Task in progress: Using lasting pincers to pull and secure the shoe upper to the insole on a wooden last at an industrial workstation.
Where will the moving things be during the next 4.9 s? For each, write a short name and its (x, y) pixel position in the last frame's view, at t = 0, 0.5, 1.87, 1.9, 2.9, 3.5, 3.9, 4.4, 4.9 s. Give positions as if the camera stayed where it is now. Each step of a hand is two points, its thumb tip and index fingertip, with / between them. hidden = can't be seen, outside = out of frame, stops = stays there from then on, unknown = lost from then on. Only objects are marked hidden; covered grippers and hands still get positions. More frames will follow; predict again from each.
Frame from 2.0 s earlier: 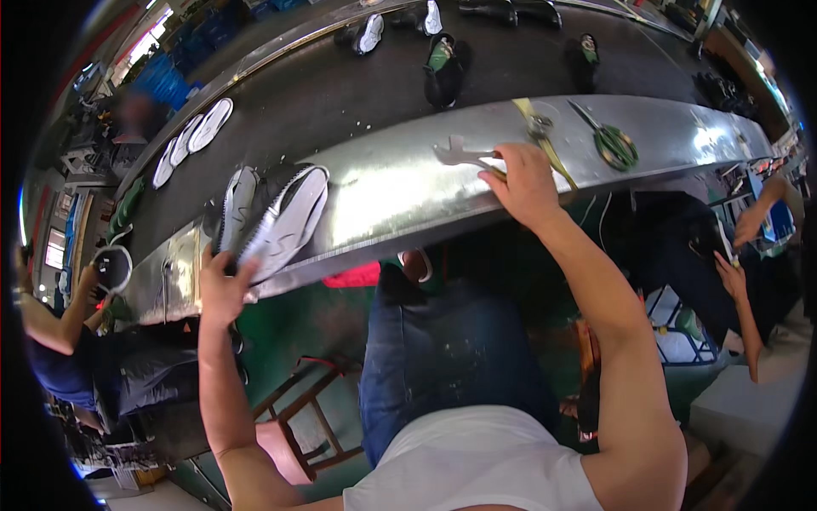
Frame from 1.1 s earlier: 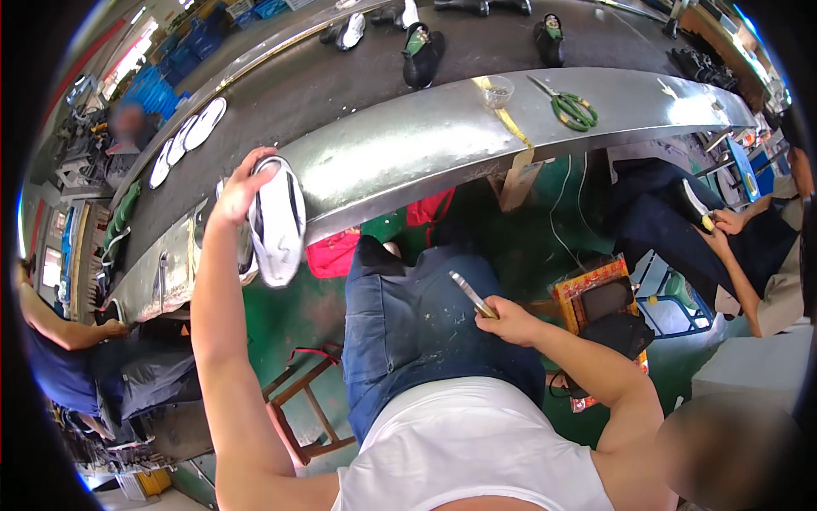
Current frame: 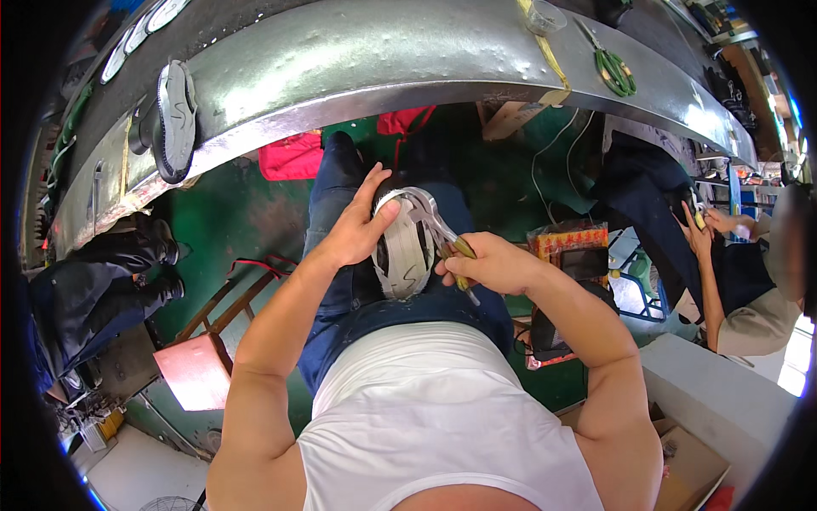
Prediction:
metal lasting pincers: (442, 235) (426, 218) (441, 268) (441, 267) (446, 266) (431, 278) (455, 271) (459, 281) (427, 288)
black boot on last with white insole: (402, 243) (396, 242) (420, 228) (421, 228) (370, 249) (375, 253) (384, 251) (372, 253) (373, 253)
left hand: (398, 207)/(388, 171) (391, 202)/(391, 170) (404, 269)/(378, 217) (405, 270)/(375, 219) (358, 275)/(354, 220) (357, 279)/(363, 222) (365, 279)/(373, 224) (354, 279)/(357, 229) (355, 275)/(360, 225)
right hand: (443, 261)/(443, 266) (434, 233)/(439, 223) (465, 291)/(460, 267) (465, 290)/(459, 264) (473, 295)/(475, 297) (451, 308)/(465, 309) (487, 292)/(496, 289) (491, 308)/(492, 302) (458, 317)/(464, 312)

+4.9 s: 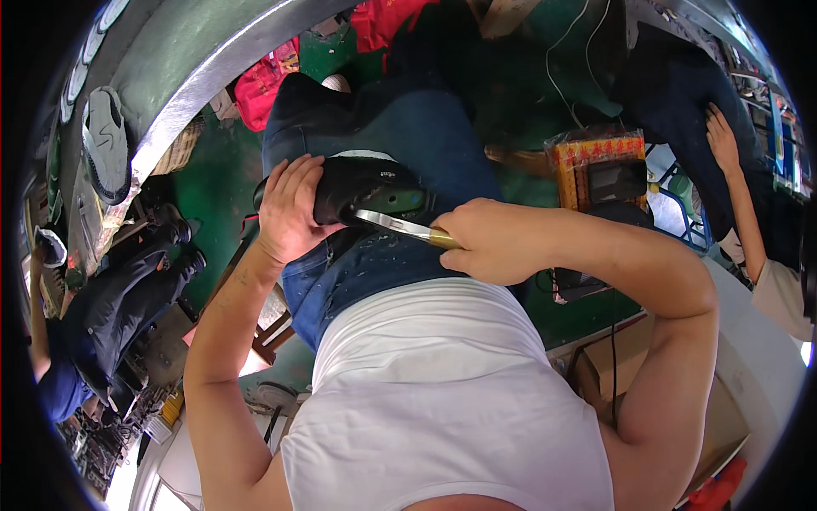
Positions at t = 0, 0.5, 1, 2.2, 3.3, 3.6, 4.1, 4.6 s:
metal lasting pincers: (408, 229) (394, 227) (417, 215) (464, 208) (460, 221) (498, 224) (420, 210) (402, 206)
black boot on last with white insole: (347, 192) (351, 192) (351, 188) (343, 187) (353, 179) (368, 171) (339, 186) (351, 184)
left hand: (335, 219)/(321, 165) (332, 219)/(324, 161) (341, 221)/(331, 156) (334, 219)/(323, 163) (330, 207)/(349, 146) (338, 194)/(371, 134) (330, 216)/(330, 155) (338, 215)/(339, 152)
right hand: (449, 263)/(460, 254) (460, 252)/(453, 233) (457, 247)/(464, 241) (490, 250)/(507, 246) (483, 257)/(497, 266) (526, 273)/(522, 261) (468, 242)/(468, 225) (427, 242)/(446, 239)

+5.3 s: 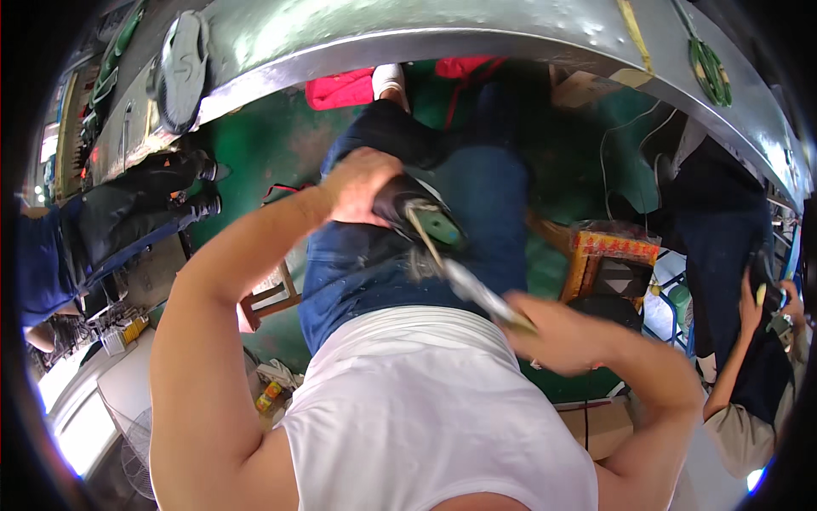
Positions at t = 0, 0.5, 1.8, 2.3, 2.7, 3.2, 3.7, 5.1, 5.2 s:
metal lasting pincers: (483, 294) (587, 231) (458, 236) (447, 221) (448, 223) (460, 200) (478, 176) (448, 229) (455, 225)
black boot on last with white insole: (406, 204) (417, 178) (444, 197) (447, 203) (452, 184) (448, 192) (445, 198) stops
left hand: (381, 224)/(400, 173) (389, 219)/(381, 155) (437, 247)/(415, 185) (430, 235)/(411, 185) (405, 177)/(415, 171) (419, 195)/(414, 171) (429, 213)/(438, 177) (428, 230)/(408, 180) (429, 245)/(412, 184)
right hand: (508, 341)/(505, 323) (574, 260)/(563, 241) (482, 263)/(479, 239) (477, 255)/(495, 248) (458, 252)/(465, 239) (487, 225)/(490, 210) (482, 209)/(498, 210) (458, 242)/(474, 245) (467, 247)/(486, 250)

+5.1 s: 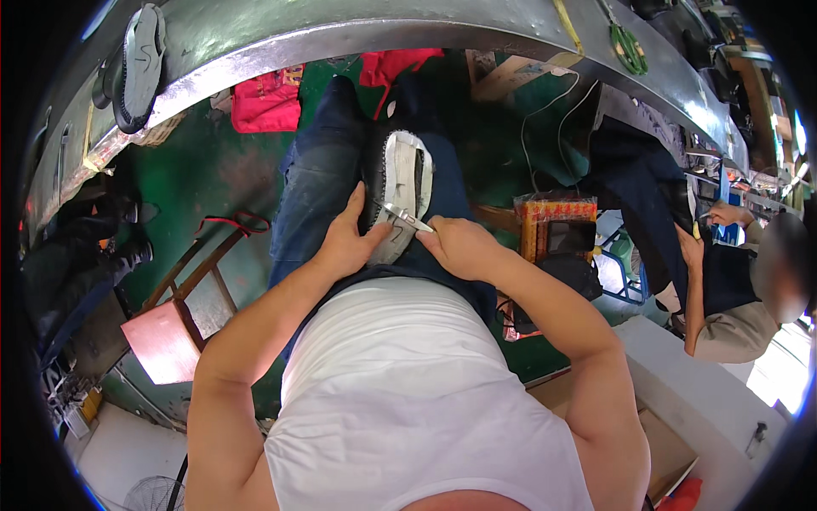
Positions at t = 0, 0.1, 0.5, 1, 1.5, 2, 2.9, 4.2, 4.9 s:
metal lasting pincers: (408, 218) (412, 215) (469, 209) (468, 201) (452, 217) (441, 213) (422, 183) (427, 187) (417, 137)
black boot on last with white insole: (401, 194) (401, 196) (364, 152) (382, 180) (408, 184) (415, 185) (401, 177) stops
left hand: (386, 226)/(357, 181) (390, 240)/(363, 183) (353, 162)/(340, 96) (423, 110)/(411, 120) (387, 202)/(382, 176) (398, 208)/(396, 201) (392, 177)/(372, 149) (388, 184)/(393, 143) (394, 184)/(382, 139)
right hand: (423, 226)/(435, 231) (429, 233)/(445, 235) (474, 218)/(456, 233) (459, 239)/(454, 229) (464, 251)/(465, 239) (465, 238)/(462, 205) (446, 204)/(450, 203) (436, 199)/(424, 215) (430, 152)/(440, 174)

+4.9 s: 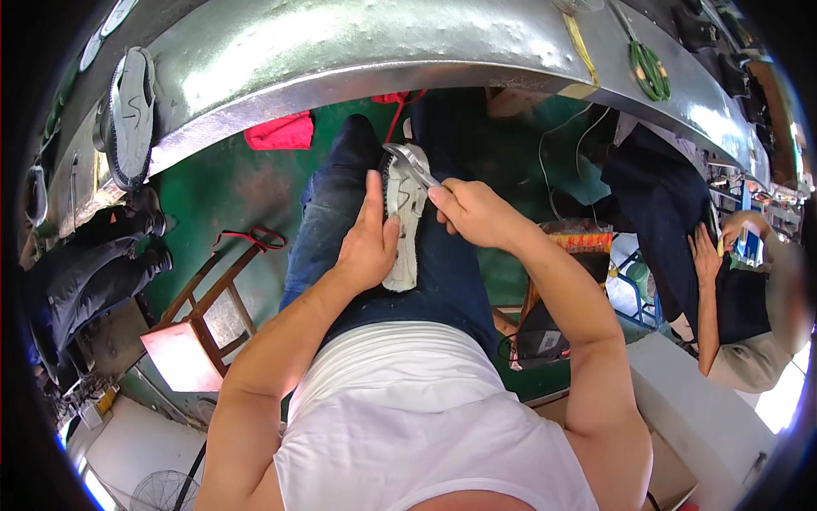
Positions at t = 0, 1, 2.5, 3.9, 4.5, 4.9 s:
metal lasting pincers: (419, 172) (456, 221) (451, 213) (388, 211) (419, 216) (470, 160)
black boot on last with white insole: (403, 217) (392, 205) outside hidden hidden hidden
black boot on last with white insole: (128, 118) (128, 118) (110, 161) (358, 240) (379, 240) (391, 251)
left hand: (395, 222)/(383, 175) (391, 167)/(387, 165) (110, 84)/(120, 85) (343, 198)/(350, 157) (383, 182)/(385, 152) (381, 282)/(374, 219)
right hand: (432, 190)/(444, 211) (461, 239)/(452, 252) (459, 219)/(445, 237) (391, 235)/(398, 227) (431, 253)/(445, 250) (437, 210)/(440, 196)

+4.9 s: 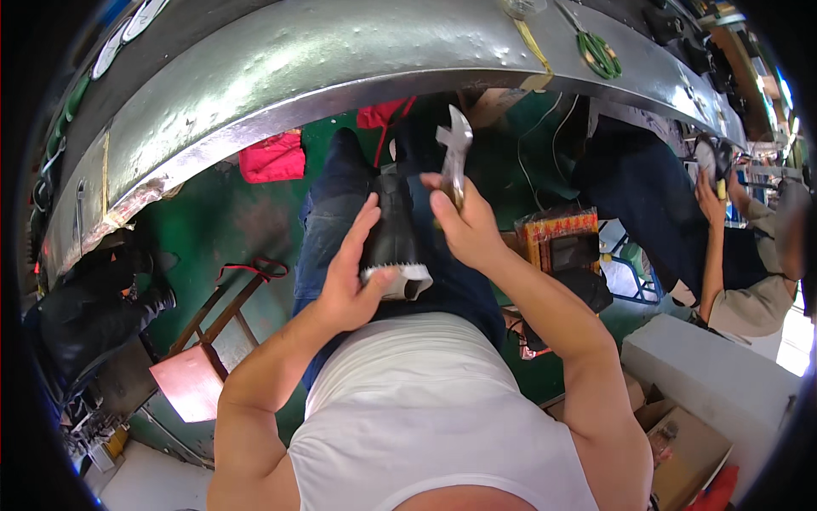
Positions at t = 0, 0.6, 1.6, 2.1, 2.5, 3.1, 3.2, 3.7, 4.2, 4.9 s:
metal lasting pincers: (454, 156) (452, 176) (450, 260) (452, 258) (446, 251) (445, 251) (445, 253) (454, 235) (462, 230) (438, 238)
black boot on last with white insole: (394, 240) (435, 238) (414, 234) (418, 234) (426, 237) (419, 235) stops
left hand: (389, 266)/(378, 211) (419, 282)/(413, 213) (400, 232)/(390, 212) (391, 250)/(391, 237) (398, 257)/(397, 251) (409, 256)/(398, 204) (412, 259)/(401, 200) (411, 243)/(393, 192) (405, 231)/(414, 195) (410, 238)/(381, 195)
right hand: (432, 202)/(432, 192) (432, 214)/(433, 215) (456, 283)/(449, 283) (467, 283)/(468, 273) (462, 278)/(478, 280) (466, 251)/(465, 239) (464, 255)/(463, 241) (469, 254)/(469, 238) (465, 253)/(459, 263) (447, 251)/(457, 250)

